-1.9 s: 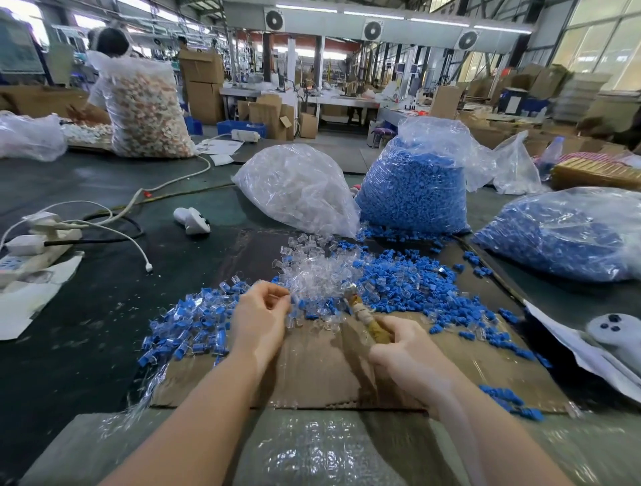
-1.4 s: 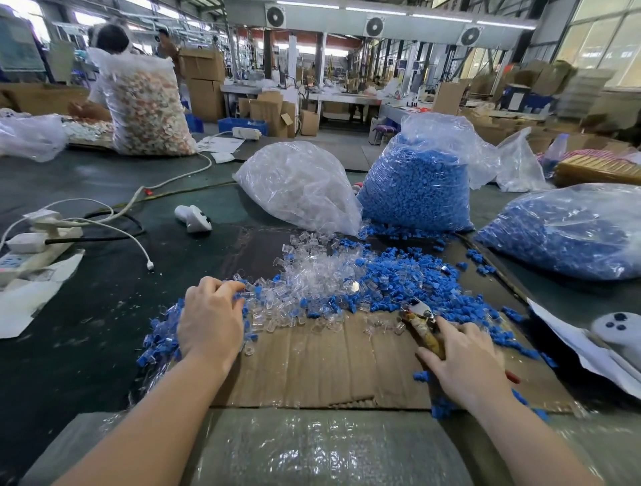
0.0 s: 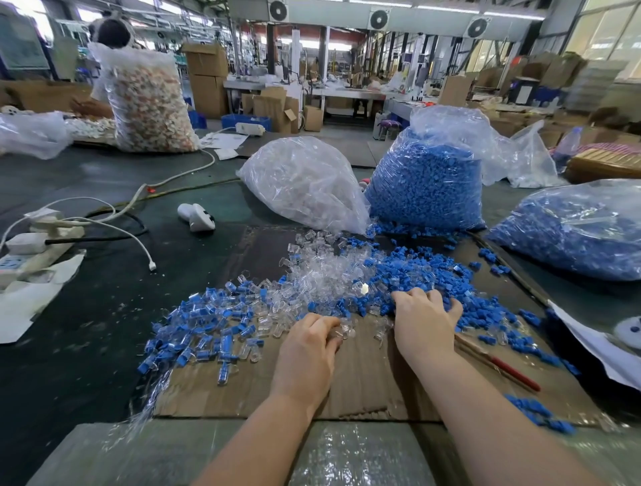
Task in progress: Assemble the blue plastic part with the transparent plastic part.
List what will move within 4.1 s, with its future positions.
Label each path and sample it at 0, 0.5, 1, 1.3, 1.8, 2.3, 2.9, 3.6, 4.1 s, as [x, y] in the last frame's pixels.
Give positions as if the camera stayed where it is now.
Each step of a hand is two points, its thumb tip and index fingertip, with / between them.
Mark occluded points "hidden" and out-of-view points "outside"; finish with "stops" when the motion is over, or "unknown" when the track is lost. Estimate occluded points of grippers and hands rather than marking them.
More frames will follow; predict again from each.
pliers with red and taped yellow handles: [464, 346] [464, 346] [464, 346] [464, 346] [464, 346] [464, 346] [464, 346] [464, 346] [452, 351]
small blue plastic part: hidden hidden [370, 325] [364, 332] [359, 337] [349, 341] stops
left hand: [342, 329]/[344, 307] [351, 334]/[350, 317] [348, 338]/[353, 316] [350, 339]/[351, 319] [342, 340]/[350, 329] [340, 342]/[345, 334] [341, 342]/[347, 334] [344, 344]/[342, 331] [343, 342]/[342, 329]
right hand: [410, 309]/[394, 300] [401, 305]/[392, 307] [378, 328]/[372, 324] [373, 333]/[367, 328] [367, 335]/[364, 333] [352, 345]/[354, 345] [345, 352]/[343, 337] [369, 339]/[372, 323] [435, 341]/[462, 336]

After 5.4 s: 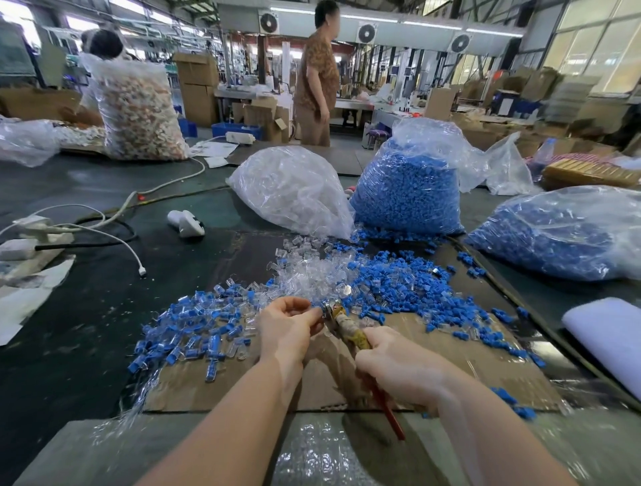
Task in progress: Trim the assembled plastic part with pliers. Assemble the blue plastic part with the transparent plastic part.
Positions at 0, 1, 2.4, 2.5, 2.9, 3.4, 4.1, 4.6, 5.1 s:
pliers with red and taped yellow handles: [362, 345] [366, 346] [434, 347] stops
left hand: [318, 310]/[311, 302] [324, 311]/[316, 301] [340, 326]/[346, 310] [333, 327]/[336, 317] [306, 321]/[309, 305] [317, 317]/[322, 296] [324, 328]/[330, 317] [326, 329]/[329, 324] [327, 329]/[332, 327]
right hand: [356, 356]/[357, 358] [368, 359]/[359, 363] [393, 325]/[403, 307] [386, 318]/[389, 300] [383, 303]/[371, 303] [386, 303]/[369, 300] [355, 315]/[346, 310] [339, 332]/[341, 335] [332, 338]/[332, 323]

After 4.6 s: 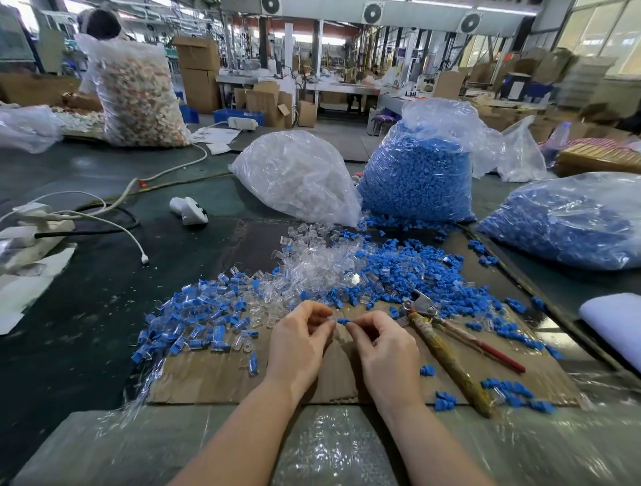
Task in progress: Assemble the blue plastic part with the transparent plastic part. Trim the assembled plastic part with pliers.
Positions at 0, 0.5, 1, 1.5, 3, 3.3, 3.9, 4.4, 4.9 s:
pliers with red and taped yellow handles: [446, 340] [446, 340] [446, 340] [446, 340] [376, 338] [377, 337] [429, 331] [440, 337] [446, 338]
small blue plastic part: [343, 322] [341, 323] [342, 326] [341, 327] [332, 301] [334, 301] hidden hidden hidden
small transparent plastic part: [334, 320] [336, 318] [337, 320] [338, 320] [329, 304] [331, 303] hidden hidden hidden
left hand: [333, 319]/[336, 314] [334, 320]/[339, 317] [337, 321]/[340, 318] [338, 325]/[339, 322] [328, 305]/[328, 304] [330, 306]/[329, 302] [237, 284]/[244, 278] [308, 300]/[311, 291] [340, 320]/[341, 312]
right hand: [347, 322]/[349, 325] [339, 329]/[339, 314] [336, 331]/[333, 315] [399, 312]/[408, 293] [366, 348]/[373, 353] [366, 337]/[377, 350] [412, 330]/[420, 318] [420, 330]/[443, 298] [397, 307]/[386, 289]

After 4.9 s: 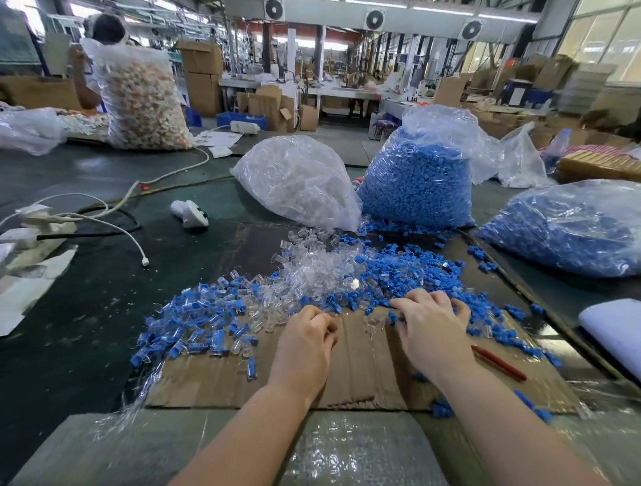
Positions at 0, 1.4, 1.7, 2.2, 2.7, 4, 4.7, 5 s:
pliers with red and taped yellow handles: [475, 351] [475, 351] [475, 351] [475, 351] [475, 351] [447, 344] [406, 322] [382, 342]
small blue plastic part: hidden [354, 321] [347, 329] [345, 333] [343, 336] [340, 332] [333, 303] [330, 301]
small transparent plastic part: hidden [329, 320] [332, 326] [338, 332] [338, 331] [337, 326] [329, 301] [327, 300]
left hand: [339, 325]/[340, 317] [330, 320]/[336, 320] [334, 327]/[335, 322] [340, 334]/[342, 331] [338, 330]/[344, 327] [338, 329]/[340, 326] [330, 306]/[331, 303] [326, 302]/[328, 299]
right hand: [396, 313]/[385, 295] [361, 319]/[356, 315] [354, 329]/[353, 333] [348, 335]/[356, 346] [340, 343]/[339, 325] [434, 340]/[462, 324] [392, 324]/[395, 339] [373, 361]/[368, 358]

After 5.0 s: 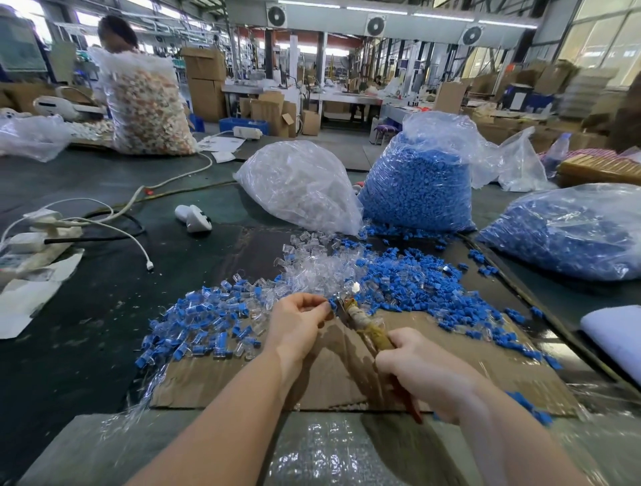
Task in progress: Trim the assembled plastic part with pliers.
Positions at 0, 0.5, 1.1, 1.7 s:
pliers with red and taped yellow handles: [380, 342] [371, 342] [372, 335] [409, 334]
left hand: [327, 305]/[330, 302] [324, 305]/[328, 304] [321, 301]/[323, 299] [239, 287]/[246, 280]
right hand: [373, 363]/[369, 360] [369, 365]/[369, 362] [368, 367]/[352, 335] [391, 329]/[415, 312]

